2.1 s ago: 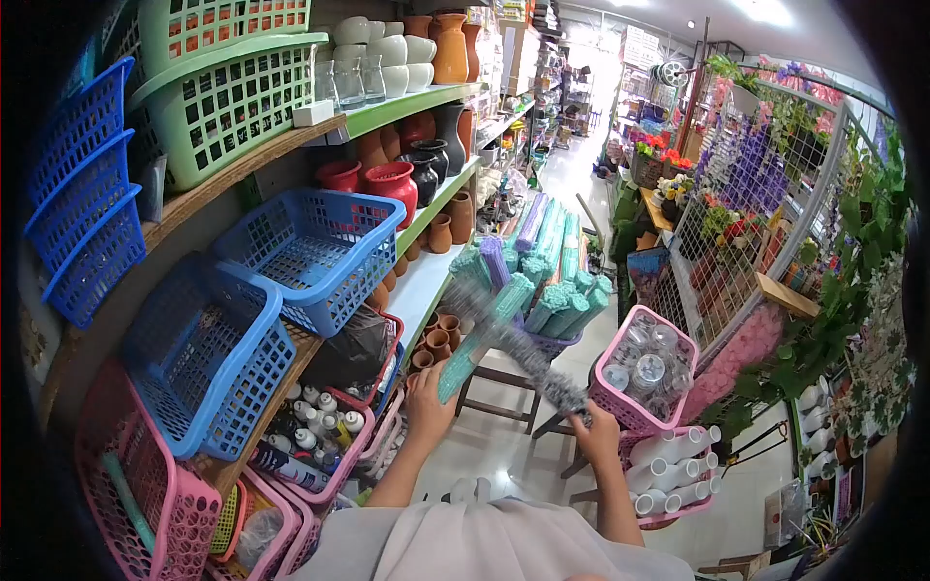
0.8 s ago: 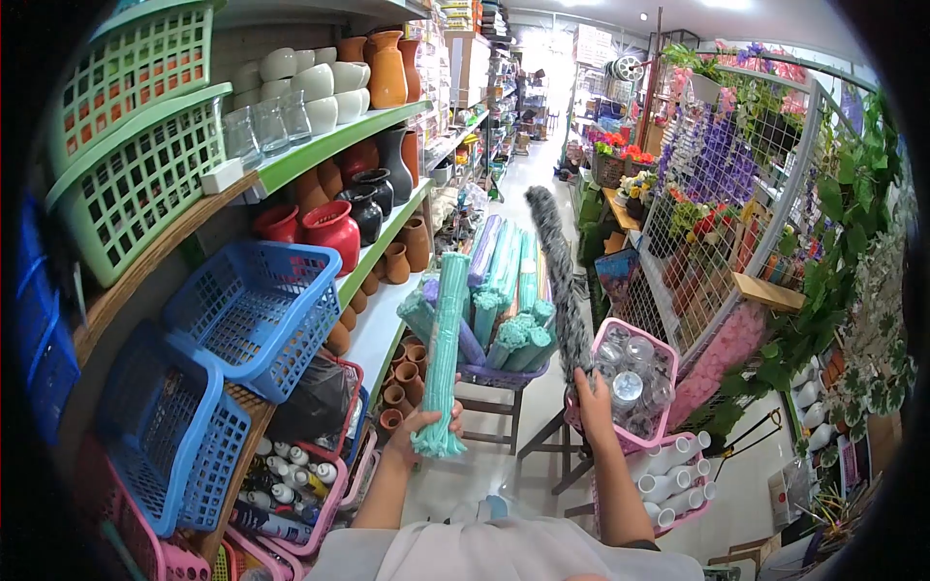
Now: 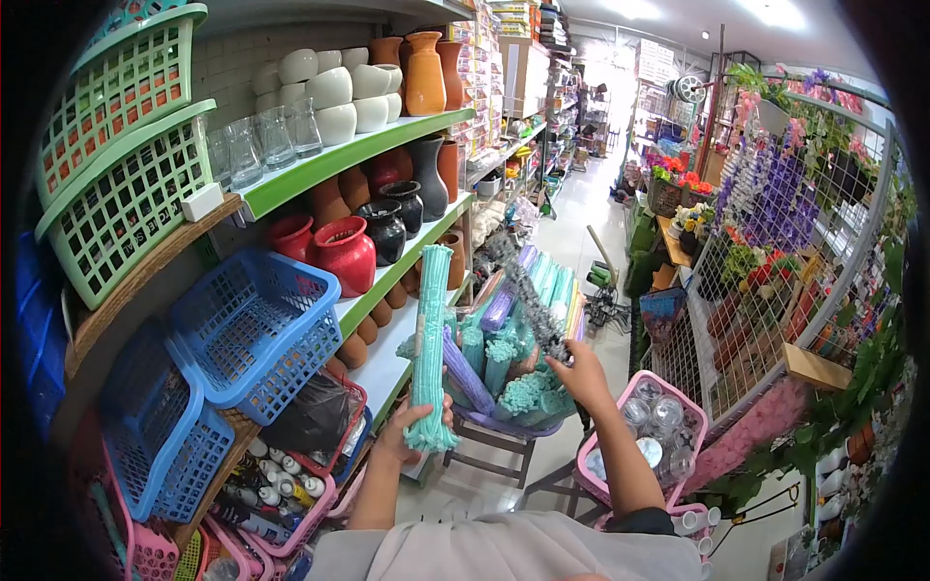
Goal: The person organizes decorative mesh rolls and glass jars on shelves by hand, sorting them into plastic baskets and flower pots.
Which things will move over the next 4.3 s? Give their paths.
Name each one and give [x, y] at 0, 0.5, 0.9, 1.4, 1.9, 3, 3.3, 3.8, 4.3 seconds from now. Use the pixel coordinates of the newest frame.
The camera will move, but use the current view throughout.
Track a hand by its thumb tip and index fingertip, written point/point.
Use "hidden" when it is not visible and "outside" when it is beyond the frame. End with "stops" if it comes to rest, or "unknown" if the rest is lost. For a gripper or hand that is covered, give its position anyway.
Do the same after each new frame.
gray fluffy duster: [532, 305] [525, 308] [528, 326] stops
teal wrapped stick bundle: [429, 346] [430, 348] [399, 367] [229, 464] [139, 544] [113, 525] [113, 525] [113, 517] [113, 517]
left hand: [430, 410]/[440, 373] [436, 413]/[438, 377] [418, 434]/[414, 406] [301, 523]/[270, 487] outside/[165, 553] unknown
right hand: [549, 359]/[565, 346] [544, 367]/[566, 339] [474, 409]/[477, 384] [303, 547]/[278, 494] [189, 578]/[183, 560] [118, 540]/[122, 532] [130, 543]/[136, 538] unknown

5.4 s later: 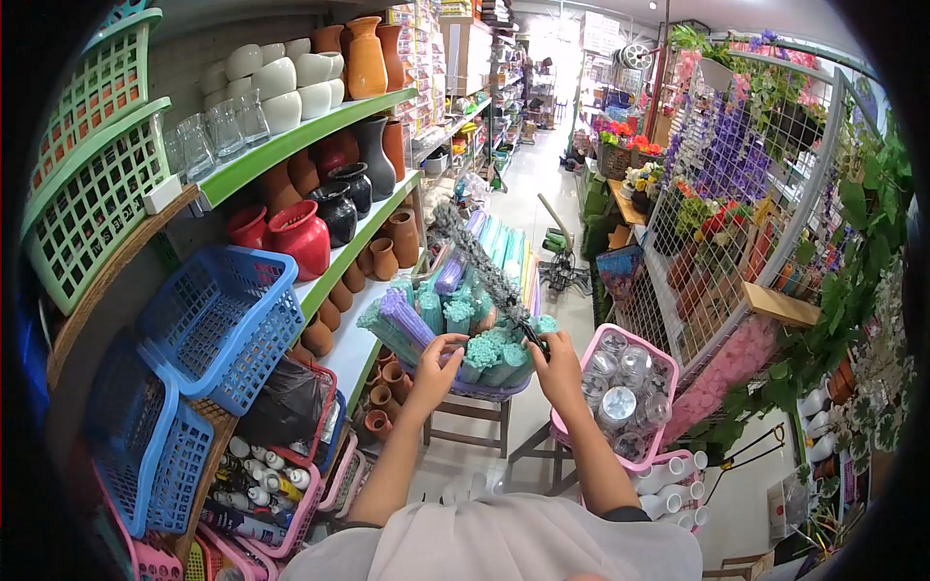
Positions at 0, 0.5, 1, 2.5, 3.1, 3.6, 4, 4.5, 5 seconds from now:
gray fluffy duster: [485, 270] [558, 279] [585, 297] [529, 312] [526, 315] [505, 320] [513, 319] [516, 311] [421, 310]
teal wrapped stick bundle: hidden hidden [383, 328] [383, 328] [383, 308] [372, 289] [398, 298] [341, 304] [321, 393]
left hand: [461, 352]/[464, 339] [480, 358]/[463, 327] [478, 377]/[463, 353] [395, 343]/[362, 333] [384, 302]/[357, 290] [378, 277]/[345, 267] [410, 284]/[367, 271] [297, 281]/[268, 273] [255, 365]/[278, 347]
right hand: [532, 346]/[541, 340] [554, 370]/[564, 362] [569, 390]/[578, 385] [537, 402]/[545, 390] [534, 406]/[543, 391] [526, 411]/[534, 396] [530, 408]/[537, 394] [528, 405]/[536, 392] [448, 426]/[460, 401]

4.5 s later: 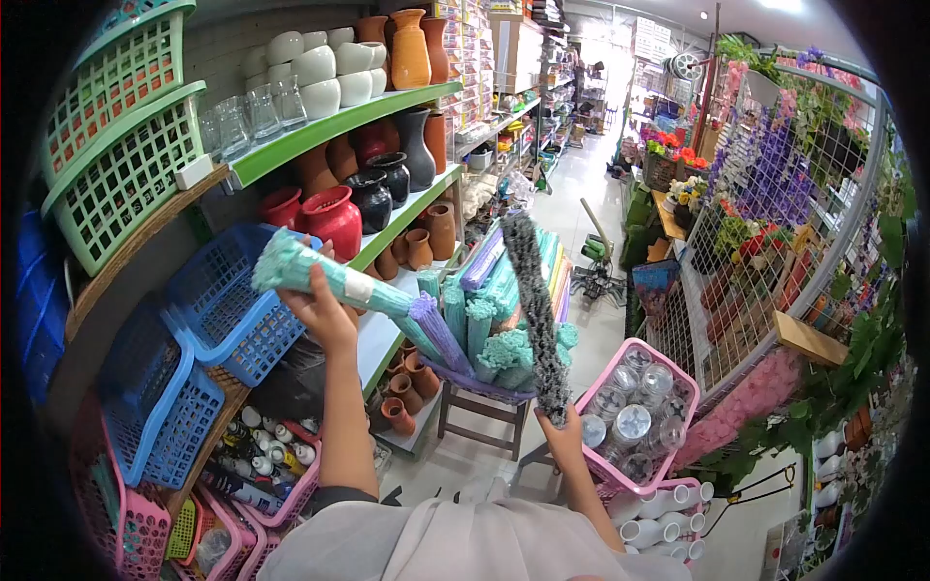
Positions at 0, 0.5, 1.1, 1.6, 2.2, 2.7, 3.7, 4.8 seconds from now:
gray fluffy duster: [538, 315] [438, 305] [407, 400] [404, 496] [455, 504] [385, 552] [399, 536] [388, 559]
teal wrapped stick bundle: [356, 290] [328, 375] [328, 450] [380, 518] [400, 528] [391, 521] [389, 511] [359, 515]
left hand: [315, 264]/[288, 254] [267, 340]/[293, 325] [295, 434]/[344, 425] [353, 492]/[377, 488] [387, 506]/[415, 521] [373, 504]/[402, 517] [368, 496]/[400, 498] [341, 506]/[371, 510]
right hand: [537, 413]/[548, 400] [451, 423]/[467, 400] [395, 520]/[410, 506] [455, 572]/[469, 557] outside/[512, 570] outside outside/[485, 578] outside/[485, 580]

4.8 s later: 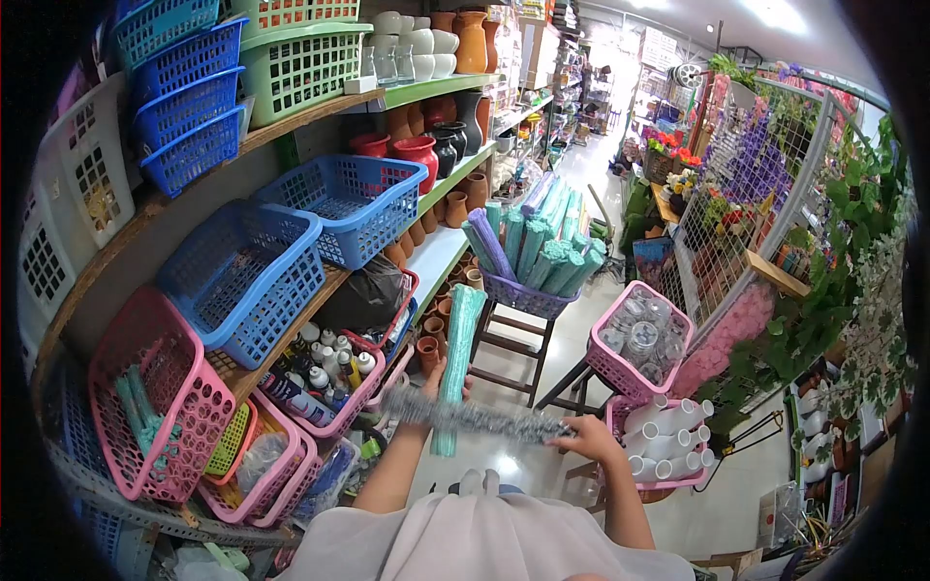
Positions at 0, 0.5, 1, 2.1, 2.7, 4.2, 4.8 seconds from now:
gray fluffy duster: [474, 418] [508, 368] [485, 402] [579, 339] [623, 323] stops
teal wrapped stick bundle: [456, 367] [461, 373] [451, 368] [525, 367] [595, 331] [569, 298] [360, 338]
left hand: [443, 357]/[466, 363] [443, 359]/[460, 359] [433, 354]/[460, 362] [519, 348]/[530, 344] [597, 314]/[602, 316] [572, 313]/[574, 280] [357, 378]/[339, 329]
right hand: [550, 439]/[558, 432] [562, 426]/[572, 420] [554, 431]/[560, 421] [603, 407]/[609, 407] [641, 378]/[646, 382] [579, 302]/[578, 288] [362, 376]/[355, 337]

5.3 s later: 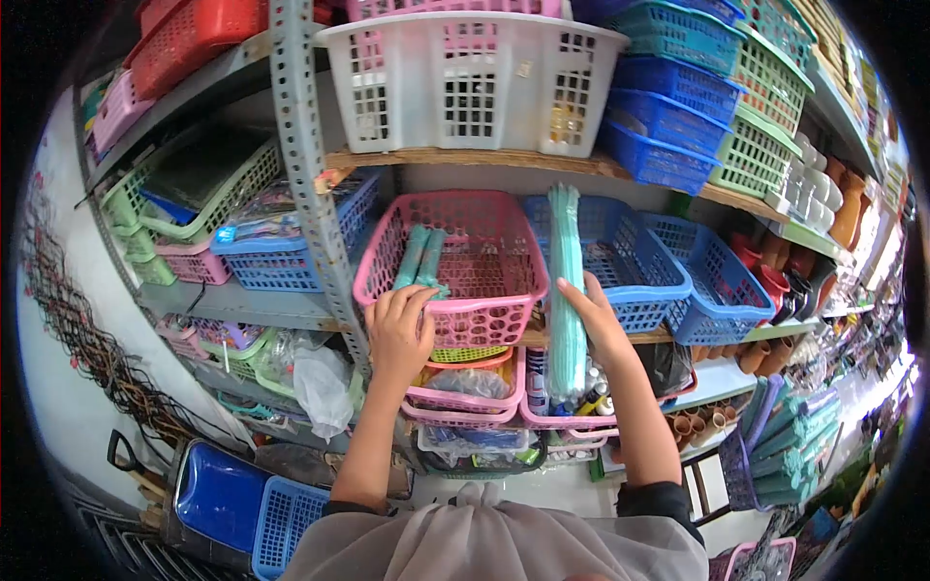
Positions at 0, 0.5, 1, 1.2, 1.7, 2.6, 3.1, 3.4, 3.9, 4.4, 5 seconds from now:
teal wrapped stick bundle: [567, 290] [462, 236] [462, 258] [457, 268] [446, 269] [459, 261] [459, 261] hidden hidden hidden hidden
left hand: [428, 313]/[432, 291] [419, 310]/[401, 303] [419, 312]/[403, 302] [419, 313]/[404, 300] [421, 312]/[404, 300] [496, 307]/[498, 298] [715, 411]/[720, 410] [754, 446]/[758, 444] [782, 484]/[807, 440] [787, 487]/[806, 467] [789, 477]/[808, 458]
right hand: [563, 281]/[564, 276] [447, 219]/[450, 230] [440, 255]/[450, 261] [436, 274]/[449, 269] [425, 261]/[433, 268] [550, 312]/[547, 298] [739, 444]/[730, 443] [775, 495]/[770, 491] [786, 495]/[794, 501] [787, 494]/[797, 499] [801, 498]/[810, 498]

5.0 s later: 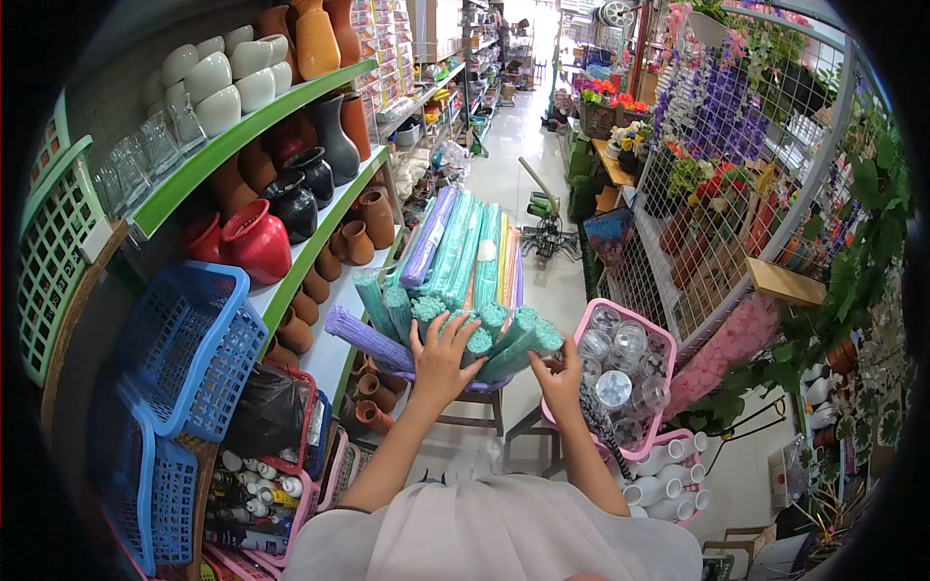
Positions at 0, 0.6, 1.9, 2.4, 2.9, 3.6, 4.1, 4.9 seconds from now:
gray fluffy duster: [593, 414] [593, 414] [646, 359] [636, 365] [682, 362] [555, 414] [637, 366] [659, 373]
teal wrapped stick bundle: [520, 350] [589, 346] [581, 351] [592, 361] [590, 373] [555, 370] [566, 364] [577, 368]
left hand: [481, 360]/[476, 325] [537, 369]/[535, 341] [561, 363]/[585, 382] [566, 372]/[587, 374] [569, 378]/[580, 366] [538, 372]/[547, 364] [548, 368]/[568, 384] [563, 361]/[580, 382]
right hand: [529, 356]/[545, 337] [641, 339]/[652, 320] [638, 429]/[645, 427] [655, 446]/[671, 432] [661, 445]/[669, 445] [614, 460]/[626, 445] [640, 445]/[654, 438] [652, 455]/[666, 447]

